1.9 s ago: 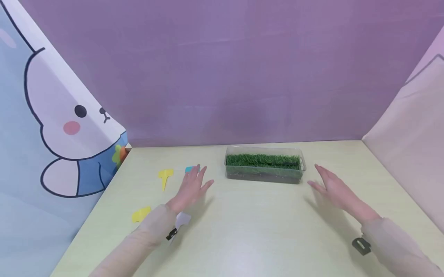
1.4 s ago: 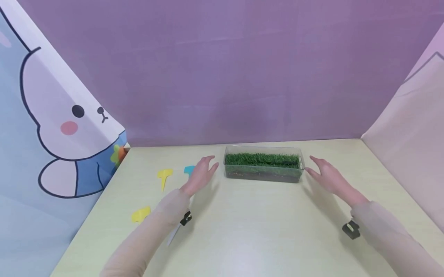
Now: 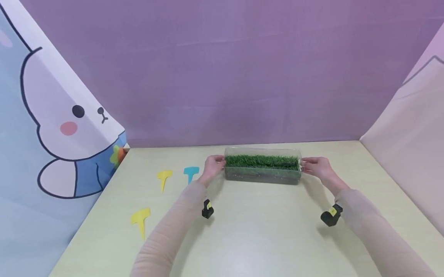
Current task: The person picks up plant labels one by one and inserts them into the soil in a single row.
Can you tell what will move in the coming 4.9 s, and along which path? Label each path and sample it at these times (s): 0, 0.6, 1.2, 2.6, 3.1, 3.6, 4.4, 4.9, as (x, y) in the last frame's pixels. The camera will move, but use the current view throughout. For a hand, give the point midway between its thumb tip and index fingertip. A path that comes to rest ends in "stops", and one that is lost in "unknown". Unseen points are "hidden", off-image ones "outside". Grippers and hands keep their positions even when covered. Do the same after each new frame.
clear planter with green grass: (263, 166) (259, 170) (257, 174) (249, 194) stops
left hand: (223, 160) (219, 165) (215, 171) (203, 193) (204, 192) (203, 193) (196, 176) (196, 170)
right hand: (303, 162) (300, 165) (298, 168) (295, 188) stops

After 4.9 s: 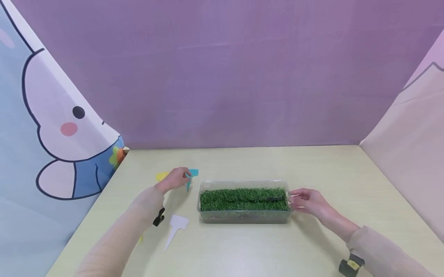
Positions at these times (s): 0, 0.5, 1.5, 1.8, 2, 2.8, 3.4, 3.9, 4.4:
teal plant label: (191, 174) (191, 174) (191, 174) (191, 174) (190, 174) (188, 172) (186, 171) (189, 169) (192, 164)
left hand: (192, 177) (188, 174) (192, 173) (191, 173) (190, 174) (186, 170) (186, 166) (189, 163) (192, 159)

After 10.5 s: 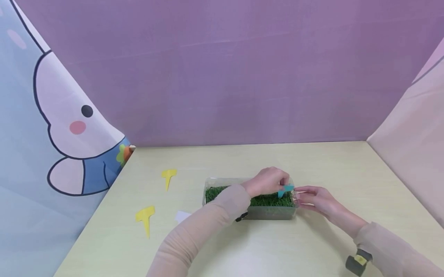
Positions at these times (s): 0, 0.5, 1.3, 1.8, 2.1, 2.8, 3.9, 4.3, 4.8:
left hand: (284, 190) (283, 191) (285, 189) (272, 185) (264, 186) (246, 178) (201, 183) (194, 194) (190, 204)

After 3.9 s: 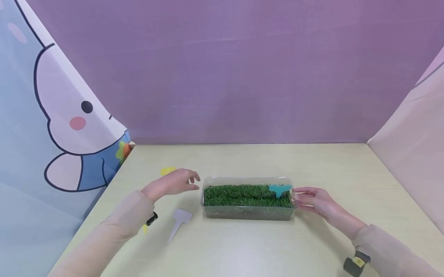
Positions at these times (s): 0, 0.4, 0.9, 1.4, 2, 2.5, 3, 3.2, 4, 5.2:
white plant label: (181, 218) (181, 218) (181, 218) (181, 218) (181, 218) (181, 218) (183, 218) (183, 217) (183, 213) (186, 187)
left hand: (198, 185) (191, 196) (186, 206) (182, 212) (182, 216) (182, 218) (181, 218) (181, 217) (185, 211) (186, 185)

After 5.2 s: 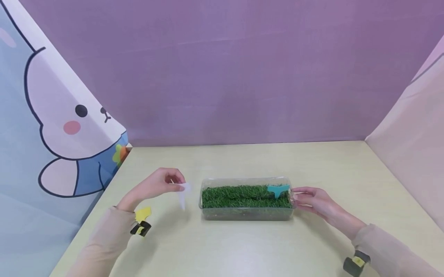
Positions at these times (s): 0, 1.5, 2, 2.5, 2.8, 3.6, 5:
white plant label: (182, 190) (224, 180) (235, 182) (244, 182) (247, 183) (254, 187) (256, 191)
left hand: (184, 187) (225, 178) (238, 179) (246, 181) (251, 182) (256, 186) (258, 189)

